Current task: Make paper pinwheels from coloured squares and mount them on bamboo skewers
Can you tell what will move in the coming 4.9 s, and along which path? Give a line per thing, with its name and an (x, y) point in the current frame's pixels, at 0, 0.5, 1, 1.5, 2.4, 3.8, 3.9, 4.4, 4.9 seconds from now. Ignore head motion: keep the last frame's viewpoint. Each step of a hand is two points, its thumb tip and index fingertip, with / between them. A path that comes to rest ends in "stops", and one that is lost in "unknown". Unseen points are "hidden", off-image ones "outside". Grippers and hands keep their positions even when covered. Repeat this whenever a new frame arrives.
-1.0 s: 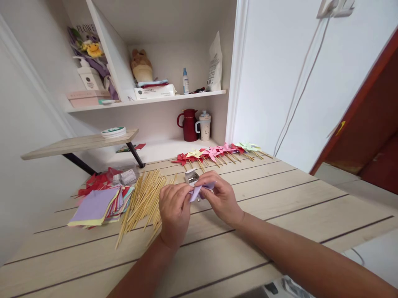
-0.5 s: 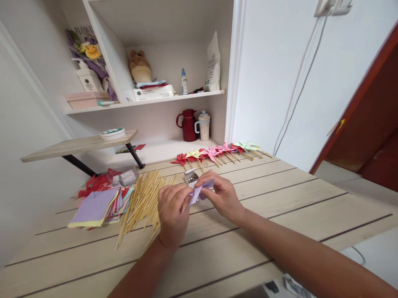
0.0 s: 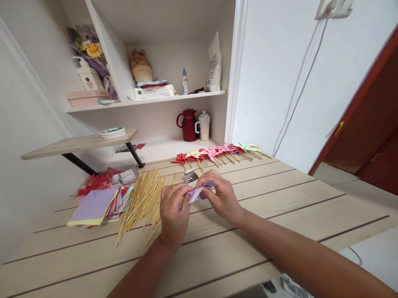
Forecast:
purple paper pinwheel: (197, 193) (193, 185) (196, 189) (195, 186) (196, 186) (194, 194) (195, 192) (208, 174) (205, 178)
left hand: (189, 192)/(194, 192) (189, 187)/(189, 184) (187, 191)/(192, 190) (189, 189)/(191, 186) (192, 189)/(192, 186) (190, 192)/(193, 192) (193, 192)/(194, 190) (149, 182)/(154, 179) (142, 187)/(145, 185)
right hand: (199, 186)/(196, 189) (193, 186)/(194, 186) (197, 186)/(196, 187) (195, 184)/(196, 185) (195, 185)/(197, 186) (199, 187)/(195, 189) (200, 186)/(196, 188) (210, 171)/(211, 172) (207, 175)/(208, 176)

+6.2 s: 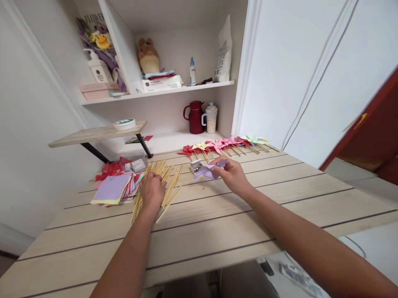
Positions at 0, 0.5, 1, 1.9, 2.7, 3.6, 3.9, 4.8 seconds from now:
purple paper pinwheel: (209, 171) (209, 170) (208, 171) (208, 172) (215, 157) (223, 151) (222, 150) (220, 153)
bamboo skewer: hidden hidden hidden hidden (203, 186) (205, 185) (205, 201) (210, 195)
left hand: (164, 182)/(163, 183) (161, 178)/(163, 180) (167, 179)/(167, 178) (168, 180)/(168, 184) (192, 182)/(193, 183) (204, 190)/(209, 191) (211, 199)/(209, 202) (207, 192)/(209, 197)
right hand: (211, 168)/(211, 168) (211, 168)/(211, 168) (210, 168)/(211, 168) (210, 168)/(210, 168) (217, 158)/(222, 160) (222, 153)/(227, 154) (221, 153)/(226, 155) (219, 154)/(224, 156)

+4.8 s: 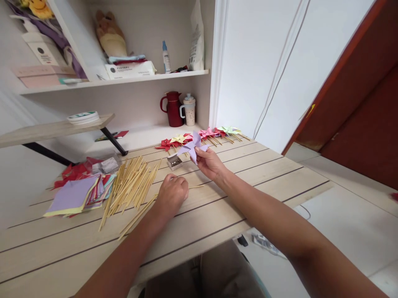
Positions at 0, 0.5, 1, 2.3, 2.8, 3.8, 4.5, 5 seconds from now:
purple paper pinwheel: (194, 147) (193, 145) (192, 145) (178, 182) (175, 182) (177, 178) stops
bamboo skewer: (188, 189) (186, 177) (186, 176) (166, 167) (168, 168) (166, 172) (173, 171) (174, 170)
left hand: (184, 186)/(186, 191) (182, 178)/(183, 181) (184, 178)/(187, 180) (163, 171)/(167, 163) (163, 173)/(169, 168) (163, 171)/(164, 169) (168, 174)/(172, 170) (166, 177)/(173, 173)
right hand: (193, 148)/(199, 149) (193, 149)/(197, 148) (190, 148)/(195, 148) (187, 174)/(179, 177) (184, 174)/(177, 177) (184, 169)/(178, 171) stops

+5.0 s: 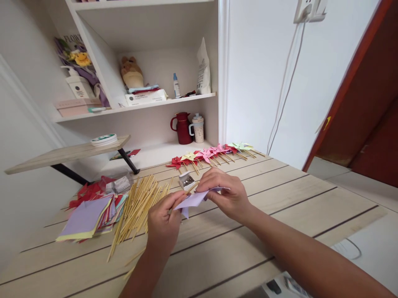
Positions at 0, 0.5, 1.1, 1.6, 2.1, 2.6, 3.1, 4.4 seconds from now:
right hand: (202, 190)/(197, 192) (201, 191)/(196, 193) (201, 190)/(196, 192) (202, 190)/(199, 191) (203, 189)/(200, 191) (203, 190)/(200, 192) (203, 193)/(204, 175) (201, 195)/(200, 182)

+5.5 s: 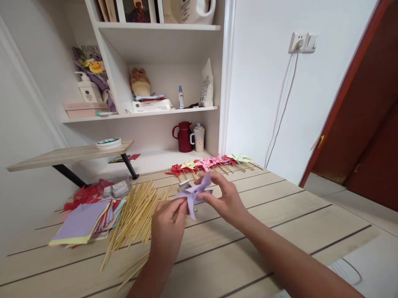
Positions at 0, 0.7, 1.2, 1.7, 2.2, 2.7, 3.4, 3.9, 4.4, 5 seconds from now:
purple paper pinwheel: (193, 194) (166, 184) (159, 184) (164, 183) (172, 171) (180, 173) (192, 176) (191, 176) (182, 174) (163, 173)
bamboo skewer: hidden (168, 220) (170, 217) (175, 215) (182, 207) (183, 211) (191, 214) (192, 215) (186, 210) (178, 208)
left hand: (184, 201)/(190, 203) (172, 193)/(171, 191) (167, 191)/(166, 187) (170, 192)/(166, 189) (187, 200)/(188, 198) (188, 202)/(187, 202) (199, 208)/(198, 208) (199, 208)/(199, 209) (193, 205)/(192, 204) (179, 199)/(180, 197)
right hand: (198, 192)/(200, 179) (189, 195)/(188, 194) (176, 227)/(174, 212) (172, 240)/(183, 239) (175, 226)/(184, 229) (200, 181)/(197, 184) (204, 176)/(203, 189) (204, 177)/(204, 190) (207, 175)/(201, 187) (191, 194)/(195, 205)

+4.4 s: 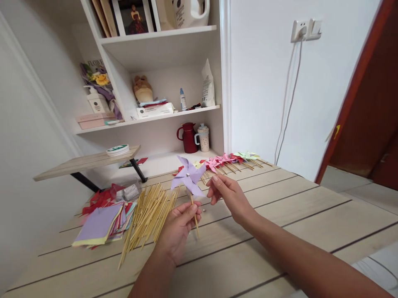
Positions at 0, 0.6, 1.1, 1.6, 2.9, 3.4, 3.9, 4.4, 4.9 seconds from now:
purple paper pinwheel: (188, 175) (170, 176) (163, 176) (164, 177) (175, 161) (186, 151) (196, 150) (230, 138) (233, 149)
bamboo skewer: (194, 210) (186, 209) (182, 205) (183, 203) (192, 186) (200, 176) (208, 173) (239, 156) (244, 161)
left hand: (200, 205)/(200, 204) (187, 200)/(187, 198) (182, 198)/(182, 196) (185, 199)/(186, 197) (185, 197)/(185, 197) (185, 197)/(184, 198) (183, 199)/(183, 200) (184, 203)/(184, 202) (182, 206)/(185, 203)
right hand: (213, 175)/(207, 187) (198, 194)/(203, 205) (189, 217)/(191, 220) (187, 219)/(193, 215) (197, 200)/(201, 203) (203, 189)/(208, 193) (209, 184)/(213, 187) (242, 164)/(241, 167) (252, 169)/(250, 171)

